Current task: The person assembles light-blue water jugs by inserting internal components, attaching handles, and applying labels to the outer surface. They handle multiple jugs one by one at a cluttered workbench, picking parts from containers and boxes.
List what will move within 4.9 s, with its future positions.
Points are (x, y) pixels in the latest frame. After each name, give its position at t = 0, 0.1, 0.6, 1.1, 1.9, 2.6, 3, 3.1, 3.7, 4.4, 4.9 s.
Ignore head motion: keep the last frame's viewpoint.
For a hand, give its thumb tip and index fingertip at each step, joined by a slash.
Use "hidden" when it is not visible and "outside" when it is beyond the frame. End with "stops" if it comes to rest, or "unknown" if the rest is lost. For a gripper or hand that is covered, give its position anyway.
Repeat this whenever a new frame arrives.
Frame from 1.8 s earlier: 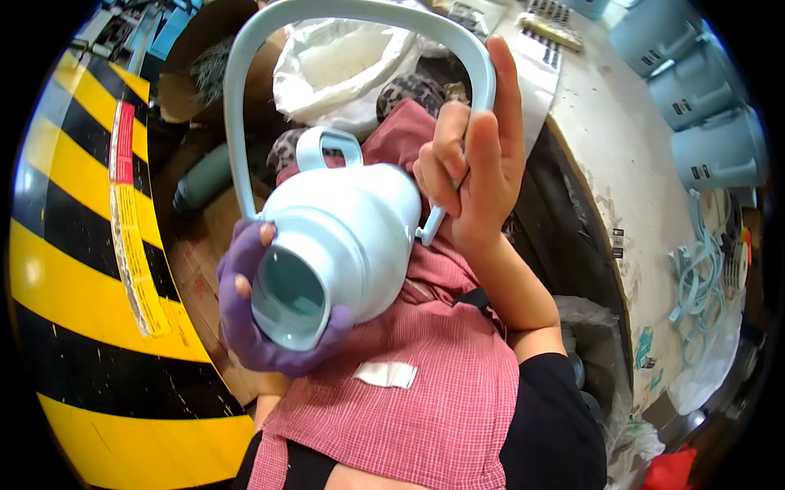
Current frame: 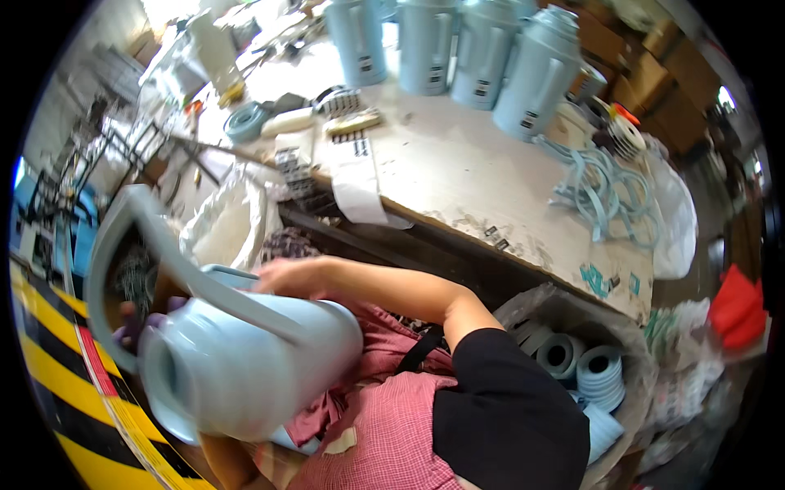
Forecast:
light-blue jug: (251, 361) (254, 312) (471, 86) (465, 65) stops
light-blue U-shaped handle: (133, 202) (56, 206) (441, 71) hidden hidden hidden hidden hidden hidden hidden hidden
light-blue jug: (288, 439) (288, 439) (288, 439) (288, 439) (245, 418) (185, 413) (210, 403) (207, 396) (84, 303) (190, 299) (217, 328)
thin plastic sprue: hidden hidden hidden hidden (242, 418) (223, 456) (262, 465) (262, 463) hidden hidden hidden
white sealing ring: hidden hidden hidden hidden hidden hidden hidden hidden hidden (215, 235) (232, 323)
left hand: (178, 351)/(148, 319) (169, 306)/(138, 288) (247, 341)/(236, 326) (232, 398)/(220, 400) (253, 415)/(250, 419) (222, 434)/(186, 430) (253, 430)/(213, 403) (253, 427)/(216, 402) (83, 292)/(51, 303) (181, 387)/(148, 346) (240, 353)/(217, 343)
right hand: (253, 280)/(240, 276) (261, 276)/(247, 277) (493, 125)/(511, 116) (422, 93)/(431, 75) (256, 360)/(241, 361) (241, 439)/(205, 437) (264, 437)/(245, 434) (264, 439)/(246, 431) (210, 234)/(209, 234) (216, 235)/(217, 233) (237, 314)/(212, 312)

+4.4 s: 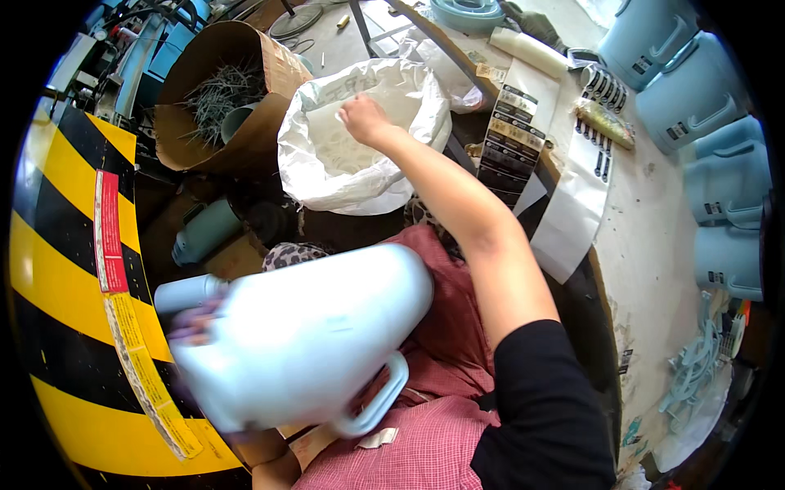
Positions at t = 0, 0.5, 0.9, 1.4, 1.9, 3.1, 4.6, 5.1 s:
light-blue jug: (307, 337) (337, 379) (370, 365) (378, 346) (373, 341) (384, 351) (356, 377) (375, 359)
white sealing ring: (342, 115) (369, 387) (354, 341) (369, 330) (357, 322) (373, 337) (371, 437) (360, 344)
left hand: (247, 429)/(192, 333) (349, 395)/(335, 412) (381, 389)/(347, 366) (412, 370)/(366, 331) (403, 362)/(369, 334) (412, 375)/(381, 365) (368, 419)/(369, 438) (377, 380)/(350, 365)
right hand: (344, 117)/(346, 114) (384, 382)/(340, 361) (395, 354)/(363, 334) (400, 370)/(404, 353) (379, 328)/(373, 311) (401, 346)/(402, 336) (399, 475)/(401, 457) (395, 342)/(354, 324)

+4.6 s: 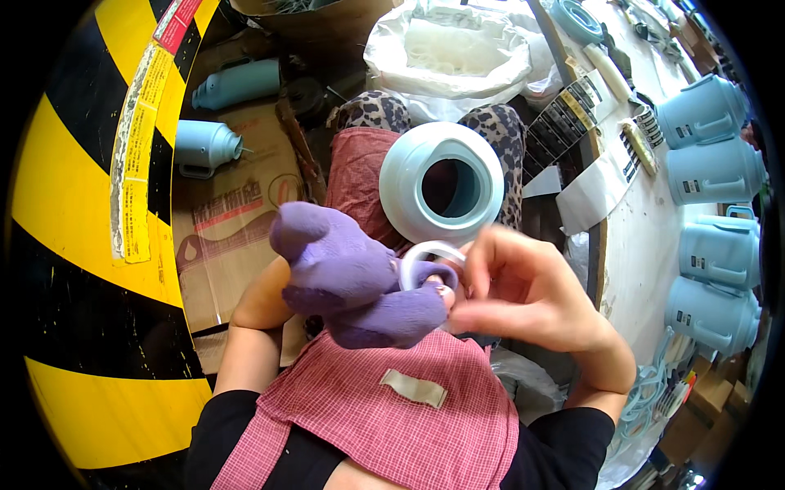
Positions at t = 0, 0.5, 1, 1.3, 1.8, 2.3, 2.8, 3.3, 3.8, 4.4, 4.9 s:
light-blue jug: (442, 184) (451, 187) (451, 181) (461, 175) (456, 181) (394, 153) (422, 184) (436, 188) (424, 182) stops
white sealing ring: (429, 260) (448, 163) (452, 160) (464, 163) (454, 156) hidden hidden hidden hidden hidden hidden
white backing strip with narrow labels: (597, 190) (597, 190) (597, 190) (597, 190) (597, 190) (597, 190) (626, 169) (603, 173) (606, 171) (593, 186) (593, 186)
left hand: (413, 253)/(419, 266) (446, 208)/(420, 184) (469, 216)/(432, 163) (470, 220)/(442, 161) (463, 220)/(445, 183) (331, 11)/(364, 22) (415, 70)/(427, 61) (391, 99)/(394, 69) (426, 57)/(435, 66) (411, 62)/(436, 72) (417, 60)/(433, 64)
right hand: (462, 310)/(471, 284) (480, 177)/(457, 139) (470, 168)/(457, 139) (473, 199)/(477, 184) (465, 193)/(466, 183) (632, 165)/(636, 160) (630, 163)/(634, 159) (633, 164)/(636, 162) (616, 153)/(625, 143) (589, 104)/(597, 101) (596, 102)/(601, 100)

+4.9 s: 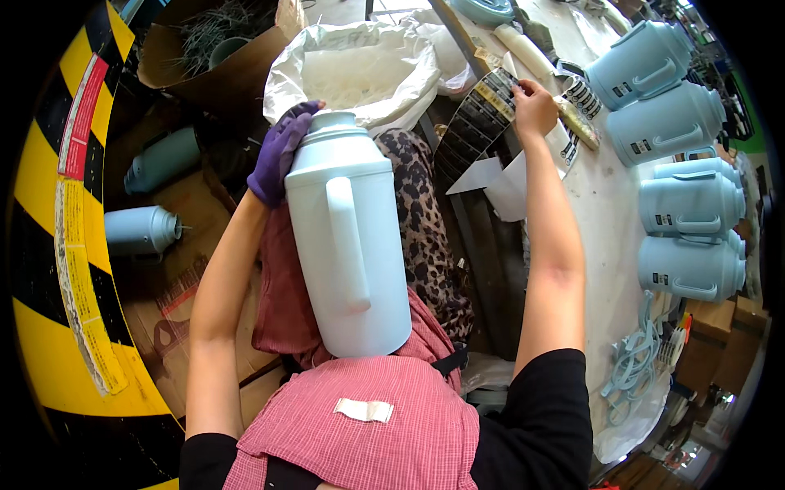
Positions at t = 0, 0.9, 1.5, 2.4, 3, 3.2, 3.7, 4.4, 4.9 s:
light-blue jug: (348, 239) (350, 241) (350, 241) (363, 238) (353, 240) (325, 253) (338, 243) (360, 239) (360, 232)
white backing strip with narrow labels: (513, 190) (513, 190) (513, 190) (513, 190) (513, 190) (532, 184) (527, 170) (534, 175) (534, 175)
black and pink rectangular label: hidden (513, 87) (499, 118) (371, 316) (368, 327) (409, 330) hidden hidden hidden
narrow black label: hidden hidden hidden hidden hidden hidden (561, 144) (364, 202) (347, 185)
left hand: (302, 113)/(322, 107) (243, 194)/(255, 177) (257, 232)/(263, 218) (360, 333)/(372, 323) (308, 130)/(318, 113) (265, 181)/(287, 154) (343, 113)/(317, 122) (338, 210)/(339, 188) (324, 188)/(315, 190)
right hand: (514, 84)/(520, 80) (516, 84)/(519, 79) (500, 121)/(505, 115) (394, 298)/(407, 282) (576, 148)/(578, 139) (562, 147)/(568, 133) (563, 139)/(568, 131) (382, 204)/(386, 197) (359, 186)/(374, 166)

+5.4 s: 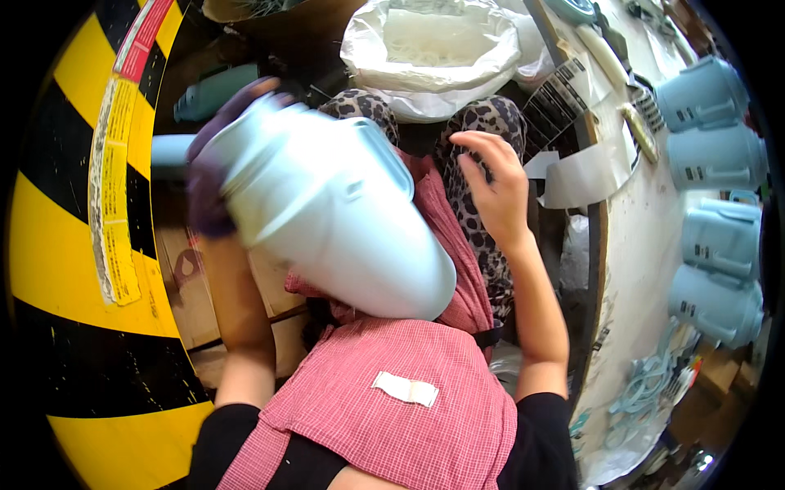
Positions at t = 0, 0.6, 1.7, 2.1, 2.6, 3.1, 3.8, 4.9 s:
light-blue jug: (337, 208) (308, 199) (329, 160) (378, 182) (388, 185) (421, 191) (436, 240) (368, 205)
narrow black label: hidden hidden (245, 186) (282, 202) (275, 202) (311, 205) (317, 241) hidden
round light-blue base cap: hidden hidden (480, 390) (480, 390) (480, 390) (488, 374) (609, 470) (439, 257)
left hand: (227, 153)/(257, 95) (133, 201)/(191, 87) (227, 122)/(223, 76) (302, 164)/(290, 124) (300, 177)/(291, 149) (338, 189)/(332, 156) (354, 210)/(347, 187) (256, 186)/(292, 48)
right hand: (449, 164)/(449, 143) (549, 146)/(550, 143) (501, 413)/(503, 414) (460, 391)/(480, 389) (497, 384)/(509, 384) (455, 371)/(471, 360) (510, 435)/(548, 417) (610, 416)/(620, 411)

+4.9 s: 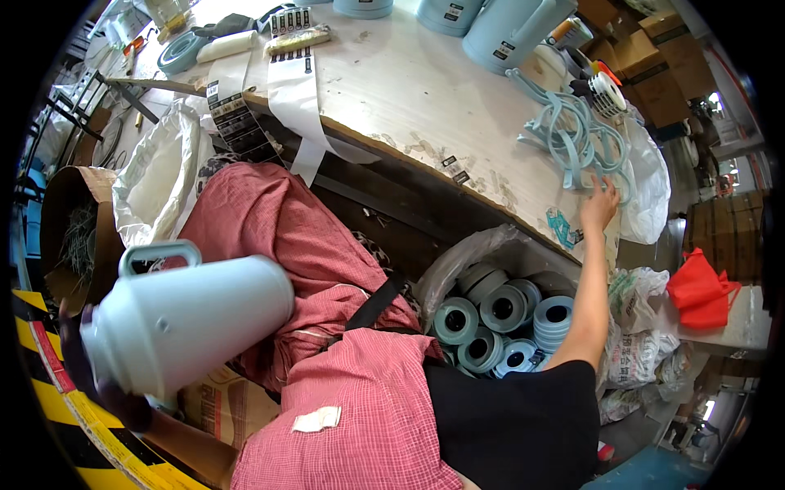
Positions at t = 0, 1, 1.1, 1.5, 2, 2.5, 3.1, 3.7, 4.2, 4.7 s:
light-blue jug: (190, 322) (153, 353) (153, 354) (97, 374) (210, 368) (207, 370) (149, 236) outside outside outside
round light-blue base cap: (282, 290) hidden hidden hidden hidden hidden (252, 331) (333, 37) hidden hidden
light-blue U-shaped handle: (583, 153) (156, 124) (145, 138) (146, 240) (158, 244) (156, 251) (93, 387) outside hidden hidden
left hand: (97, 371)/(73, 316) (238, 387)/(140, 375) (227, 387)/(133, 371) (245, 455)/(185, 446) (162, 355)/(152, 298) (167, 351)/(160, 313) (84, 315)/(64, 284) (183, 332)/(171, 322) (186, 359)/(188, 354) (173, 348)/(166, 339)
right hand: (590, 194)/(591, 179) (219, 136)/(194, 104) (211, 144)/(192, 112) (188, 198)/(173, 190) (210, 202)/(198, 181) (211, 237)/(209, 186) (168, 177)/(157, 184) (410, 27)/(435, 24) (421, 6)/outside (260, 146)/(247, 152)

